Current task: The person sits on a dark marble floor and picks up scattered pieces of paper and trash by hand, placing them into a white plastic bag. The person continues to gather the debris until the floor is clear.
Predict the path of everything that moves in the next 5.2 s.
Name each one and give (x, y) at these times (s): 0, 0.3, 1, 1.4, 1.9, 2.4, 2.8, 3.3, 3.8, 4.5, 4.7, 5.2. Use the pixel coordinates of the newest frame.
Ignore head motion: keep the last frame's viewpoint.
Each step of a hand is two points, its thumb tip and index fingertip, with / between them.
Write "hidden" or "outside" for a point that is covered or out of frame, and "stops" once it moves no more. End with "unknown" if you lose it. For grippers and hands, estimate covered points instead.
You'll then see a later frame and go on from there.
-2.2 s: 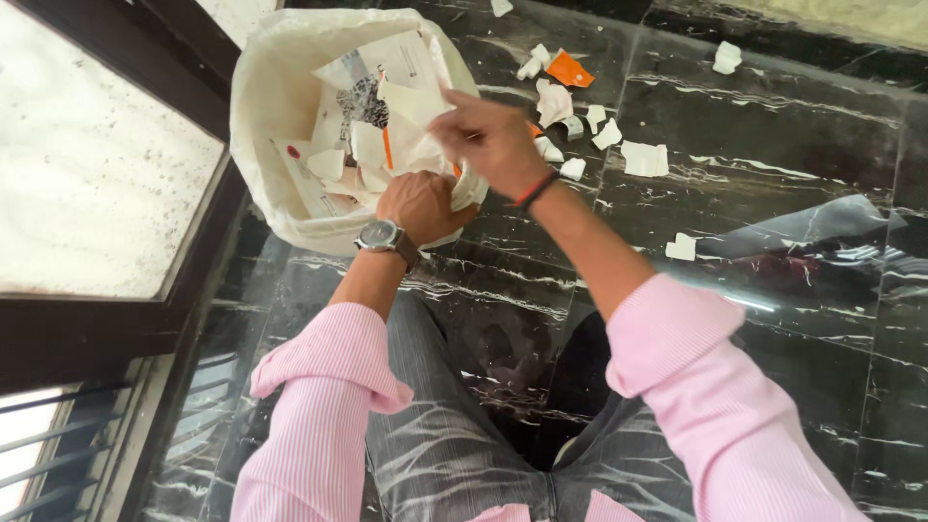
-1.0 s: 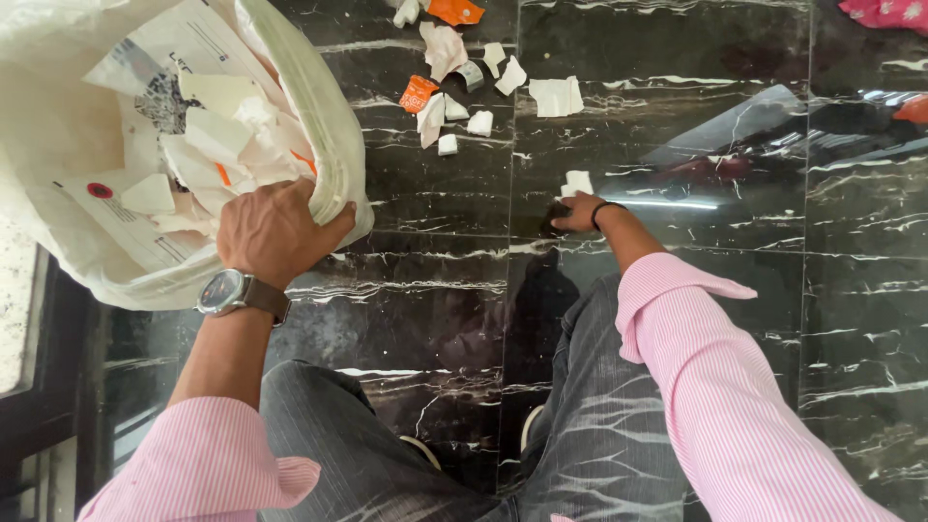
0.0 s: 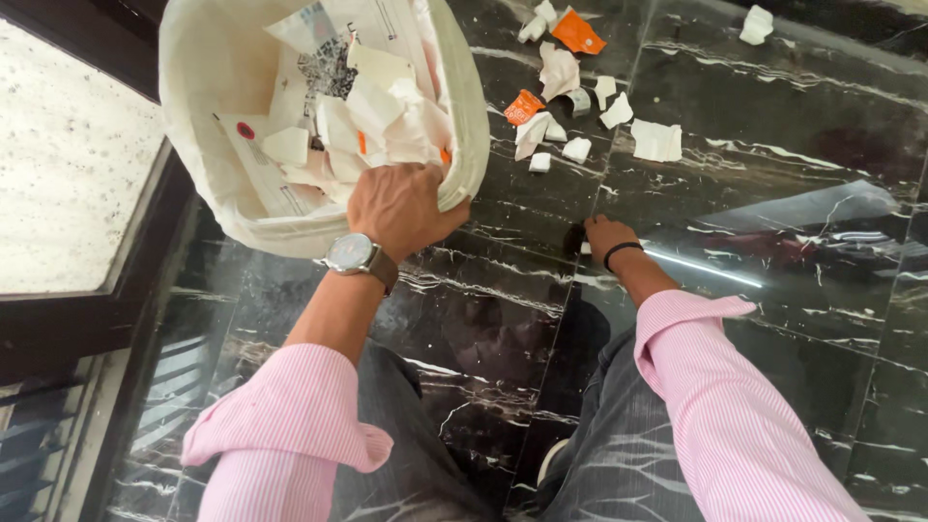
bin lined with white plastic bag: (322, 104) (328, 93) (344, 86) (320, 106) (288, 107) (296, 103) (303, 98) (298, 102) (304, 91) (304, 100) (304, 98) (303, 79)
small square white paper scrap: (586, 246) (577, 185) hidden hidden hidden hidden hidden hidden hidden hidden hidden hidden
small folded white paper scrap: (577, 149) (577, 149) (577, 149) (577, 149) (566, 156) (573, 163) (580, 171) (580, 171) (567, 176) (550, 186) (543, 193) (520, 169)
small curled white paper scrap: (539, 162) (539, 162) (539, 162) (539, 162) (539, 162) (535, 167) outside hidden hidden hidden hidden hidden
left hand: (466, 204)/(433, 194) (480, 194)/(447, 183) (492, 196)/(473, 185) (485, 208)/(445, 195) (461, 188)/(424, 185) (457, 191)/(417, 192) (465, 184)/(422, 182) (466, 180)/(423, 178) (468, 171)/(425, 174) (471, 170)/(429, 171) stops
right hand: (597, 241)/(592, 228) (583, 198)/(587, 183) (372, 127)/(369, 94) (439, 22)/(441, 1) (564, 175)/(566, 154) (535, 174)/(527, 157) (496, 13)/outside (553, 98)/(562, 79) (557, 203)/(551, 181) (547, 211)/(550, 177) (547, 215)/(547, 185) (523, 183)/(529, 154)

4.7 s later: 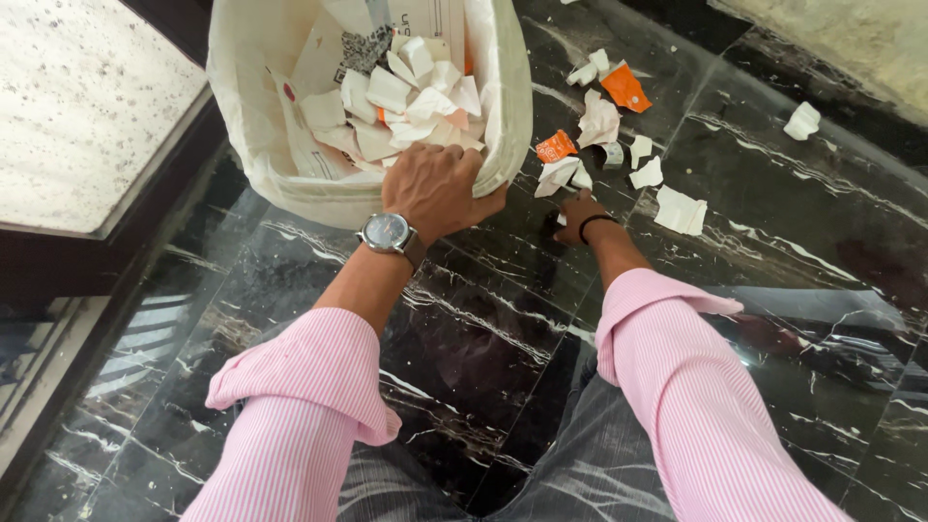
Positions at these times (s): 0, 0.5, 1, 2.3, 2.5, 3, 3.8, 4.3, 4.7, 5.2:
bin lined with white plastic bag: (370, 84) (373, 67) (373, 72) (387, 75) (387, 74) (385, 76) (382, 76) (381, 71) (390, 71) (368, 85)
small folded white paper scrap: (561, 219) (546, 191) (508, 14) hidden hidden hidden hidden hidden hidden hidden
large white paper piece: (680, 212) (680, 212) (680, 212) (680, 212) (680, 212) (680, 212) (680, 212) (674, 210) (670, 221) (664, 198)
left hand: (503, 183)/(466, 172) (509, 186)/(471, 174) (513, 191)/(475, 172) (505, 189)/(463, 180) (503, 188)/(460, 180) (500, 184)/(455, 180) (497, 186)/(452, 179) (493, 189)/(454, 172) (480, 191)/(452, 168) (471, 202)/(438, 181)
right hand: (559, 241)/(566, 212) (544, 205)/(556, 179) (485, 67)/(516, 21) (640, 137)/(634, 146) (637, 157)/(634, 167) (641, 160)/(646, 166) (646, 167)/(658, 171) (678, 206)/(711, 183) (663, 248)/(696, 210) (644, 202)/(669, 196)

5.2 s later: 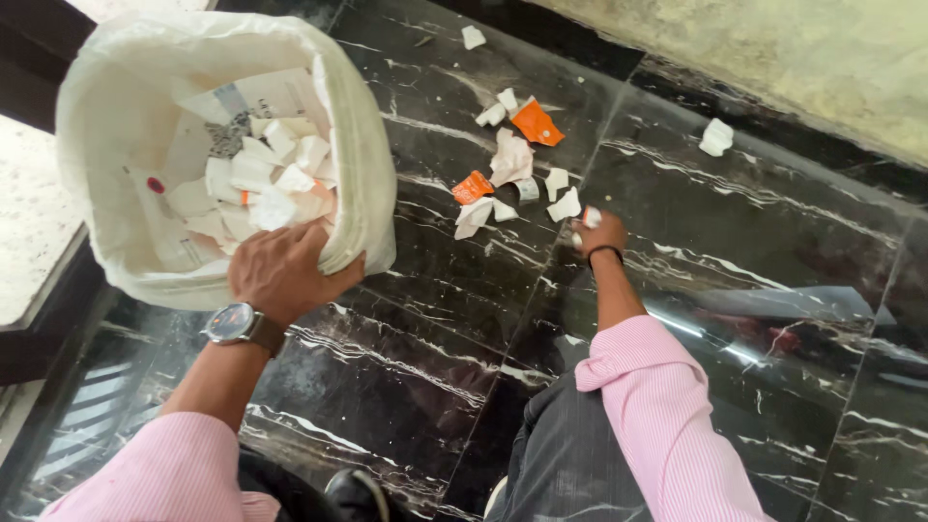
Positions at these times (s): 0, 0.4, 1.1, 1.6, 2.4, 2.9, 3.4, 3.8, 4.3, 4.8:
bin lined with white plastic bag: (226, 160) (212, 158) (197, 149) (189, 153) (197, 156) (208, 152) (208, 157) stops
large white paper piece: (590, 219) (460, 146) (167, 144) (183, 154) stops
long crumpled white paper scrap: (473, 218) (473, 218) (473, 218) (473, 218) (473, 218) (475, 220) (477, 222) (479, 224) (473, 266) (454, 177)
angular white paper scrap: (503, 210) (503, 210) (503, 210) (490, 203) (460, 187) (299, 106) (219, 185) stops
left hand: (359, 257)/(323, 241) (365, 249)/(322, 244) (357, 243)/(328, 235) (362, 231)/(313, 251) (370, 229)/(323, 247) (385, 227)/(340, 238) stops
right hand: (571, 225)/(593, 216) (443, 151)/(458, 148) (184, 199)/(202, 103) (471, 201)/(492, 154) (455, 204)/(471, 191) (313, 147)/(328, 103) (436, 180)/(443, 156) (447, 251)/(452, 238) (472, 250)/(478, 243) (478, 183)/(466, 174)

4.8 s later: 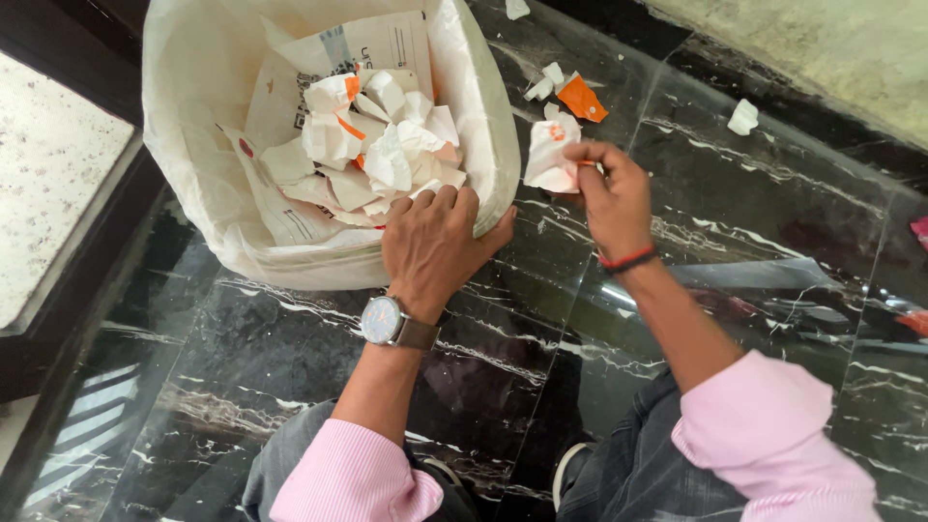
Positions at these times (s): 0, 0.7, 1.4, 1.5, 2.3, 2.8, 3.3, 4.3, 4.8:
bin lined with white plastic bag: (331, 128) (314, 127) (314, 133) (315, 131) (316, 132) (319, 128) (322, 127) (322, 121) (295, 123)
long crumpled white paper scrap: (551, 155) (449, 123) (422, 155) stops
curled gray printed scrap: (553, 178) (553, 178) (553, 178) (553, 178) (553, 178) (553, 178) (554, 147) (365, 146) (365, 146)
left hand: (511, 211)/(462, 222) (477, 222)/(450, 209) (487, 217)/(447, 210) (489, 213)/(448, 211) (480, 213)/(439, 224) (486, 211)/(444, 220) (494, 209)/(450, 221) (502, 207)/(457, 215) (467, 207)/(426, 211)
right hand: (582, 163)/(570, 154) (470, 228)/(476, 137) (493, 228)/(497, 145) (516, 208)/(525, 136) (611, 186)/(626, 170) (530, 225)/(535, 194) (537, 168)/(549, 140) (587, 160)/(584, 151) (606, 177)/(631, 151)

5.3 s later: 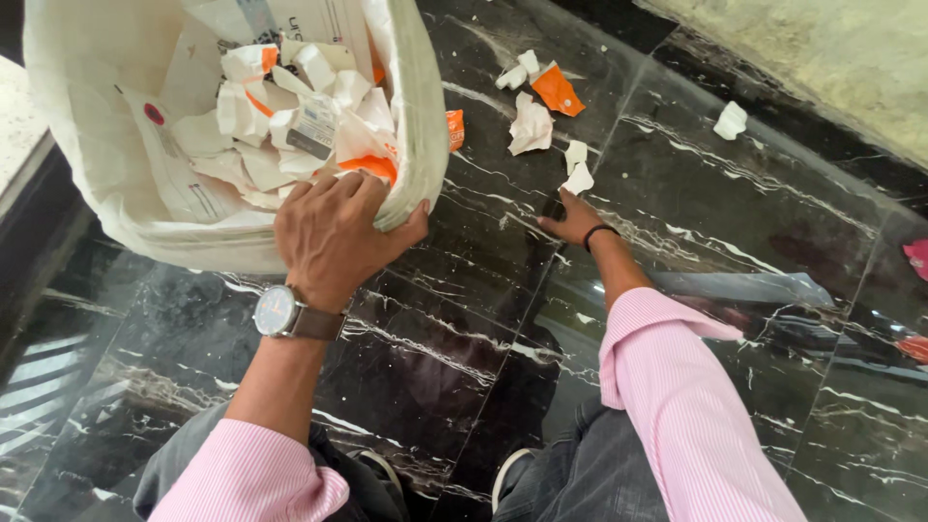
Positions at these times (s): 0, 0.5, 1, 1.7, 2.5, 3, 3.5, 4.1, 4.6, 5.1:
bin lined with white plastic bag: (236, 101) (235, 108) (233, 108) (232, 95) (206, 88) (214, 120) (167, 172) stops
torn white paper scrap: (579, 180) (572, 192) (575, 194) (280, 77) (277, 82) (277, 82) (277, 82) (277, 82) (277, 82) hidden
crumpled pinkish-white and orange paper: (529, 125) (529, 125) (529, 125) (529, 125) (529, 125) (542, 139) (499, 141) (483, 42) (396, 79) hidden
left hand: (418, 202)/(375, 208) (425, 205)/(377, 210) (428, 203)/(381, 209) (474, 194)/(429, 181) (449, 188)/(409, 186) (431, 201)/(365, 206) (360, 38)/(326, 55) (441, 110)/(400, 36) (330, 58)/(411, 38) unknown
right hand: (541, 219)/(564, 185) (546, 225)/(553, 196) (546, 224)/(563, 200) (383, 101)/(368, 70) (595, 130)/(607, 124) (537, 174)/(535, 149) (516, 134)/(525, 124) (523, 39)/(528, 31) (416, 48)/(426, 51) (580, 85)/(580, 87)

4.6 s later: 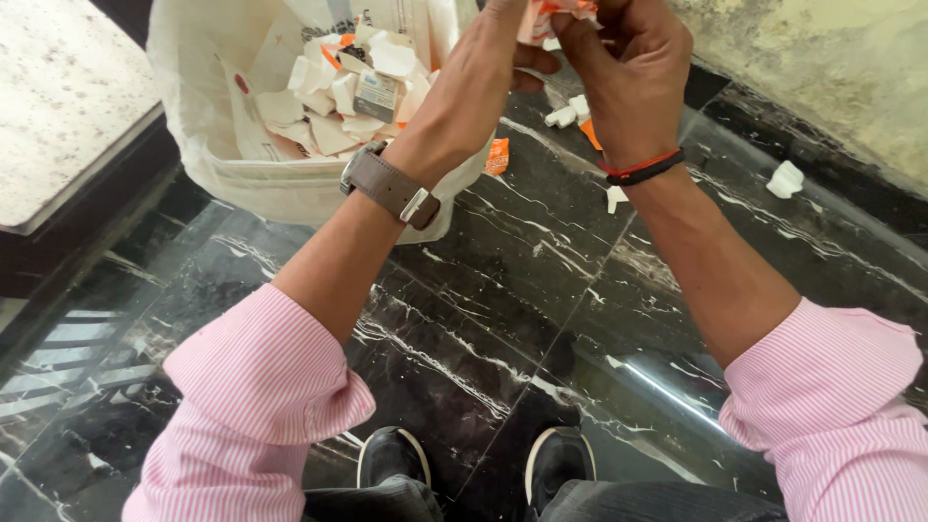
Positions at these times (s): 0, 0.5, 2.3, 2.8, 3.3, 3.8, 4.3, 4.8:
bin lined with white plastic bag: (319, 90) (319, 90) (319, 90) (319, 90) (319, 90) (319, 90) (358, 93) (367, 115)
crumpled pinkish-white and orange paper: (557, 17) hidden hidden (433, 76) (457, 89) (465, 92) (469, 146) (484, 173)
small orange printed wrapper scrap: (496, 157) (496, 157) (496, 157) (496, 157) (530, 174) (547, 243) (549, 254) (551, 260)
right hand: (562, 8)/(568, 12) (651, 105)/(650, 109) (571, 62)/(575, 48) (535, 174)/(541, 161) (514, 222)/(514, 204) (560, 278)/(549, 264) (561, 266)/(542, 249) (565, 259)/(546, 238)

